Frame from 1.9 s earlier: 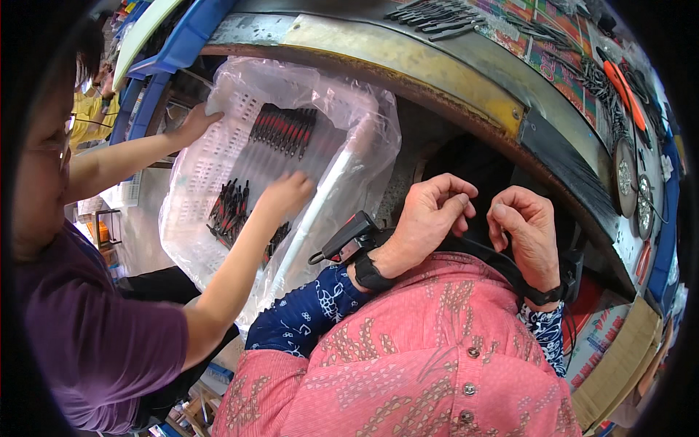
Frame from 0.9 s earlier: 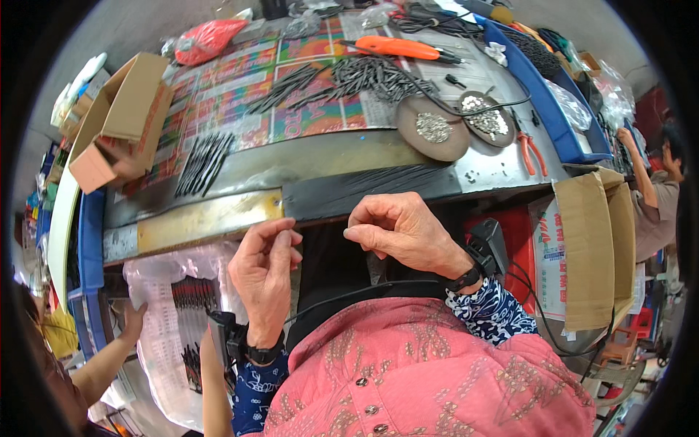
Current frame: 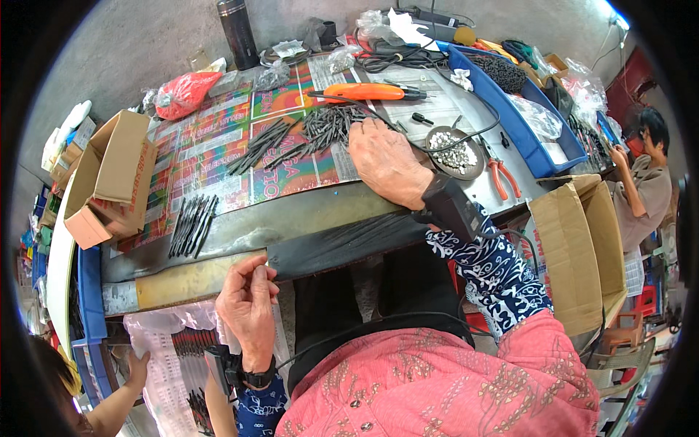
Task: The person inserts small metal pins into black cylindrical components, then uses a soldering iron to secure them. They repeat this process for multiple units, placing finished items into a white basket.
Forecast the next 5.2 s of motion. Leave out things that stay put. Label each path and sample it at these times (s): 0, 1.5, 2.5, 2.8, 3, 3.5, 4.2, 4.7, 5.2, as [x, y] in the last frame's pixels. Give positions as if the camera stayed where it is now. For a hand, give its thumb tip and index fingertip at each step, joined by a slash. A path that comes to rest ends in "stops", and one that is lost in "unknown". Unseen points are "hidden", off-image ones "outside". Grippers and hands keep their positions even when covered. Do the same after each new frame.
small black oval plastic piece: [505, 140] hidden hidden [320, 311] [312, 314] [306, 324] [303, 330] stops
left hand: [260, 268]/[264, 258] [255, 267]/[257, 255] [310, 291]/[313, 277] [310, 309]/[313, 305] [301, 317]/[306, 313] [299, 334]/[301, 328] [304, 340]/[305, 343] [297, 341]/[307, 340] [295, 342]/[310, 343]
right hand: [360, 149]/[363, 137] [501, 131]/[502, 135] [346, 286]/[332, 267] [329, 311]/[310, 293] [322, 316]/[308, 296] [315, 324]/[303, 312] [310, 326]/[298, 323] stops

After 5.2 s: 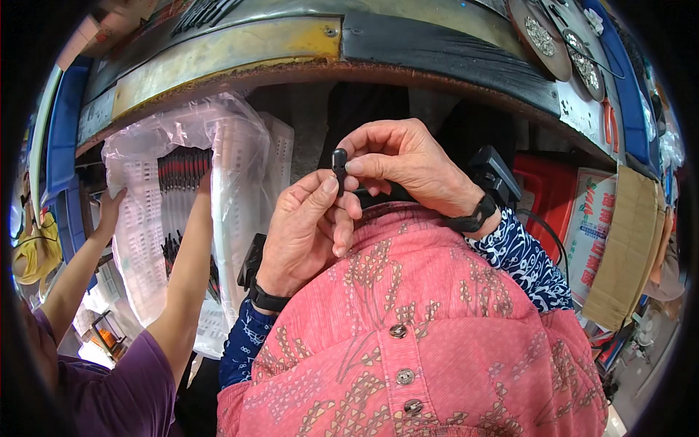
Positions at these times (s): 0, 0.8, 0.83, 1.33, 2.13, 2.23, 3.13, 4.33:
small black oval plastic piece: [340, 163] [331, 172] [331, 173] [331, 175] [319, 178] [318, 178] [320, 179] [332, 170]
left hand: [326, 177]/[347, 185] [324, 190]/[327, 190] [323, 191]/[326, 190] [323, 192]/[324, 191] [313, 194]/[318, 199] [311, 196]/[317, 201] [315, 194]/[319, 198] [330, 186]/[329, 187]

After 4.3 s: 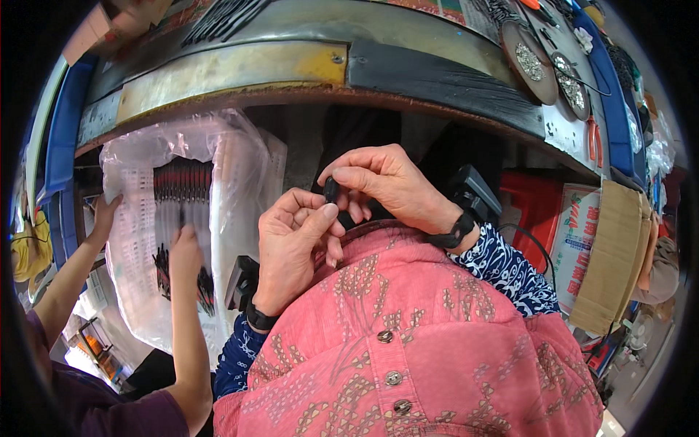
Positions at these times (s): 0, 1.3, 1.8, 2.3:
right hand: [338, 171]/[327, 185] [340, 180]/[335, 190] [336, 181]/[336, 195] [337, 192]/[334, 199]

